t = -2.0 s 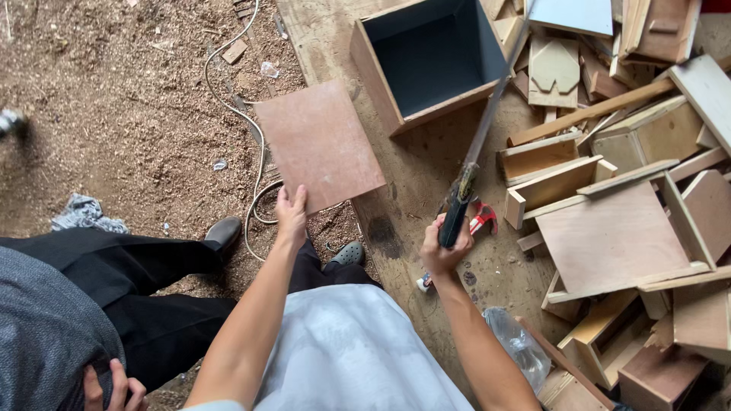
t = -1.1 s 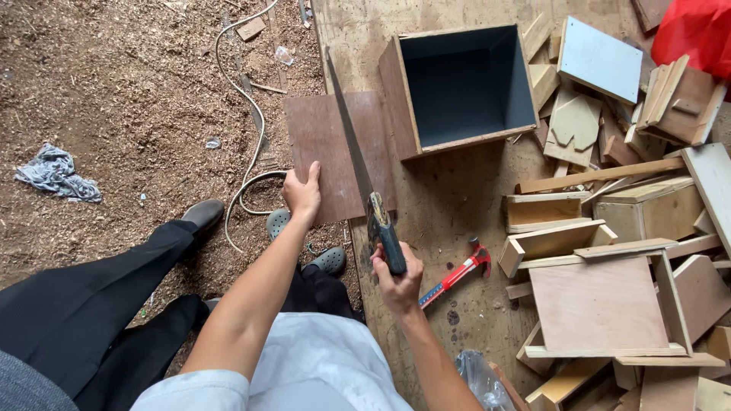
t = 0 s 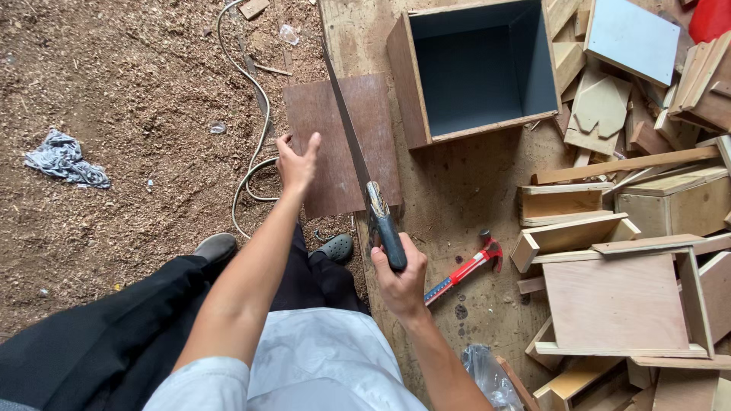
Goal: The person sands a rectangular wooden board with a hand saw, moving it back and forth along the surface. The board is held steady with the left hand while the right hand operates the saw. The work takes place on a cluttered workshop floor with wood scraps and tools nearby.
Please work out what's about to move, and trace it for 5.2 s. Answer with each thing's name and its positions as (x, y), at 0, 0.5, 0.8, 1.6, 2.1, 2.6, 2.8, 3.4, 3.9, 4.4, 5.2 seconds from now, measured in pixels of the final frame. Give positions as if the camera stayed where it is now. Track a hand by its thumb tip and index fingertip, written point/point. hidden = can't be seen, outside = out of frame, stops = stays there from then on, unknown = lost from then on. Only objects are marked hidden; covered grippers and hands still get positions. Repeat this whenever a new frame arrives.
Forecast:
reddish-brown plywood board: (342, 146) (345, 152) (348, 145) (337, 136) (333, 135) (332, 138) (336, 137) (334, 137) stops
hand saw with dark handle: (359, 162) (389, 156) (510, 166) (517, 156) (517, 156) (517, 156) (514, 162) (411, 157) (354, 129) (358, 131) (352, 125)
open wooden box with dark grey interior: (477, 71) (477, 71) (477, 71) (477, 71) (443, 84) stops
left hand: (317, 135)/(288, 138) (336, 143)/(307, 141) (333, 138)/(307, 145) (323, 124)/(297, 130) (322, 122)/(295, 122) (319, 123)/(285, 121) (321, 129)/(282, 121) (331, 153)/(318, 127) (337, 124)/(328, 92) (314, 107)/(284, 112) (316, 100)/(288, 111)
right hand: (375, 247)/(376, 253) (399, 266)/(404, 270) (443, 242)/(454, 250) (410, 119)/(426, 122) (378, 139)/(385, 139) (430, 241)/(456, 218) (423, 249)/(447, 234) (401, 242)/(405, 240) (362, 218)/(368, 226) (358, 222)/(366, 231) (365, 221)/(369, 231)

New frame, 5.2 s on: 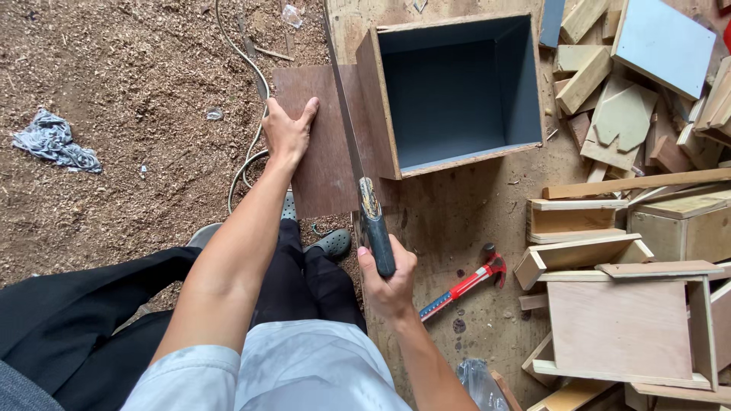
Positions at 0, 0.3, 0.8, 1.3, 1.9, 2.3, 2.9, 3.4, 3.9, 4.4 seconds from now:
hand saw with dark handle: (352, 143) (354, 143) (357, 147) (358, 152) (356, 142) (356, 136) (356, 146) (355, 142) (353, 120) (349, 116)
right hand: (362, 248)/(366, 257) (366, 248)/(369, 255) (360, 247)/(365, 257) (364, 248)/(365, 257) (358, 240)/(360, 252) (359, 232)/(364, 246) (362, 250)/(364, 260) (365, 256)/(367, 266) (356, 224)/(359, 238) (354, 219)/(358, 230)

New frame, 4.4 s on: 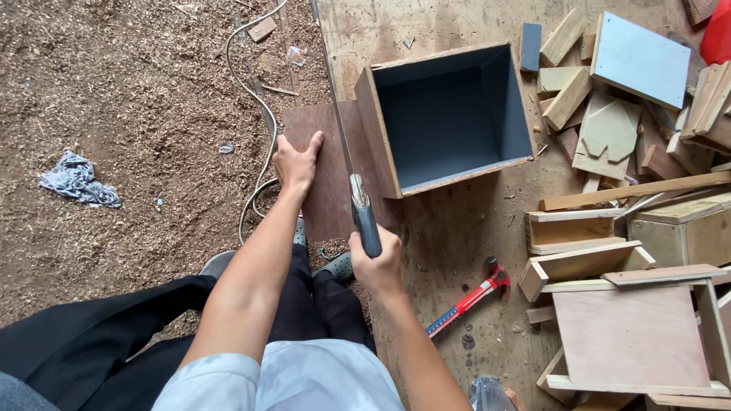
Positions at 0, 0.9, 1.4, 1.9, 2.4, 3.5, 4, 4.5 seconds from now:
reddish-brown plywood board: (338, 169) (339, 173) (336, 172) (336, 173) (340, 172) (382, 203) stops
hand saw with dark handle: (345, 143) (346, 155) (352, 161) (351, 165) (356, 180) (481, 160) (467, 135) (405, 113)
red claw hammer: (467, 303) (467, 303) (467, 303) (467, 303) (467, 303) (467, 303) (451, 292) (433, 242)
left hand: (321, 134)/(293, 141) (347, 202)/(333, 135) (343, 205)/(333, 136) (342, 208)/(331, 136) (344, 207)/(333, 135) (436, 227)/(437, 207) (424, 200)/(425, 188) (374, 184)/(380, 160)
right hand: (355, 236)/(359, 246) (352, 255)/(358, 259) (363, 250)/(369, 267) (363, 262)/(367, 277) (371, 283)/(373, 298) (394, 255)/(423, 228) (462, 274)/(487, 270) (421, 245)/(416, 231)

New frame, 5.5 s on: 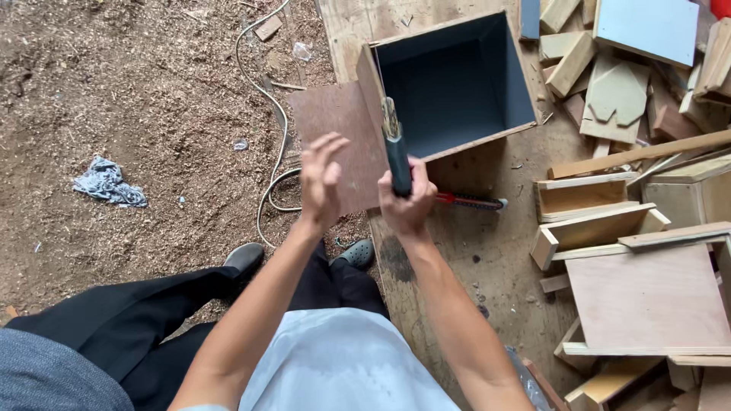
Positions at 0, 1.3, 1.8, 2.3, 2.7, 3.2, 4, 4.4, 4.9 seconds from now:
hand saw with dark handle: (388, 108) (340, 116) (349, 138) (358, 156) (349, 123) (344, 104) (348, 121) (353, 118) (354, 164)
left hand: (338, 163)/(343, 145) (336, 137)/(340, 120) (339, 132)/(332, 101) stops
right hand: (382, 165)/(391, 161) (347, 200)/(356, 209) (357, 224)/(366, 239) (372, 245)/(377, 257) (361, 211)/(366, 224) (354, 187)/(359, 201) (362, 211)/(367, 224) (364, 203)/(369, 216) (370, 268)/(375, 281)

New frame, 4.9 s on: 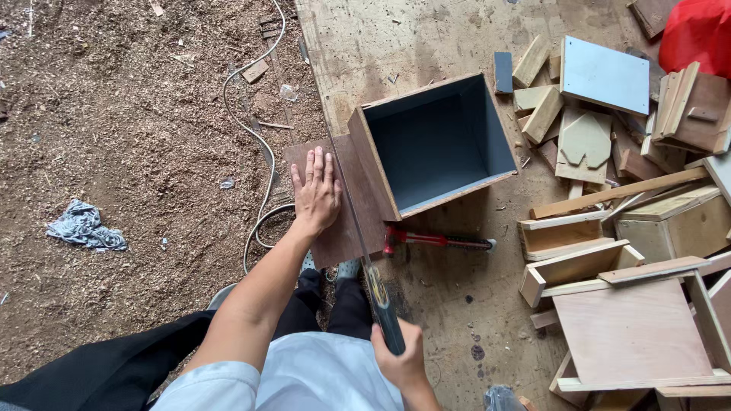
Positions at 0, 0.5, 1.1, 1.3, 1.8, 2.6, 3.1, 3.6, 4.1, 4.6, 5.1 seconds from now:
hand saw with dark handle: (354, 219) (349, 181) (338, 145) (351, 186) (341, 156) (347, 173) (347, 156) (361, 223) (352, 191) (340, 159) (354, 212)
right hand: (374, 323)/(379, 337) (363, 267)/(369, 279) (346, 223)/(353, 232) (368, 274)/(372, 285) (349, 234)/(356, 245) (362, 255)/(367, 265) (358, 230)/(364, 242) (381, 319)/(386, 334) (367, 280)/(374, 294) (350, 233)/(357, 245) (370, 302)/(377, 316)

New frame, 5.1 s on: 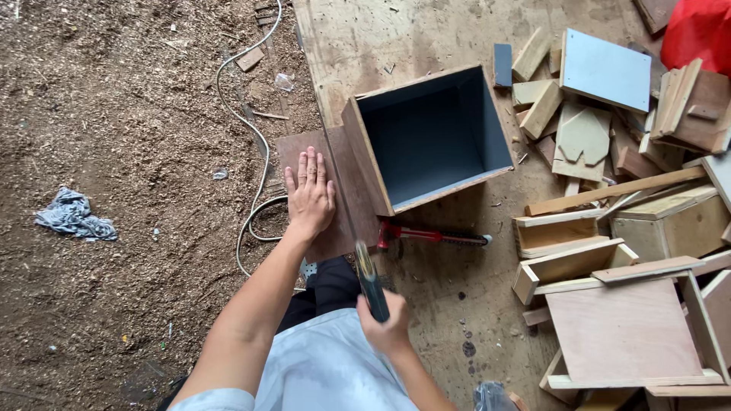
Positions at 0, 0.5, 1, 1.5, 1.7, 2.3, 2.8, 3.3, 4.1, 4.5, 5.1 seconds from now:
hand saw with dark handle: (346, 205) (348, 211) (341, 169) (342, 177) (343, 171) (342, 171) (346, 205) (359, 235) (357, 223) (337, 159) (346, 182)
left hand: (330, 182)/(318, 154) (331, 185)/(319, 156) (333, 183)/(320, 154) (332, 182)/(320, 153) (333, 183)/(321, 154) (333, 184)/(321, 156) (330, 183)/(320, 155) (331, 183)/(319, 154) (330, 182)/(320, 155) (336, 199)/(322, 171) (335, 198)/(323, 170)
right hand: (360, 298)/(368, 312) (361, 301)/(370, 315) (351, 248)/(356, 260) (355, 262)/(361, 274) (352, 250)/(359, 261) (354, 254)/(360, 265) (359, 294)/(368, 310) (374, 332)/(381, 346) (374, 320)/(380, 333) (347, 227)/(355, 239) (358, 265)/(364, 277)

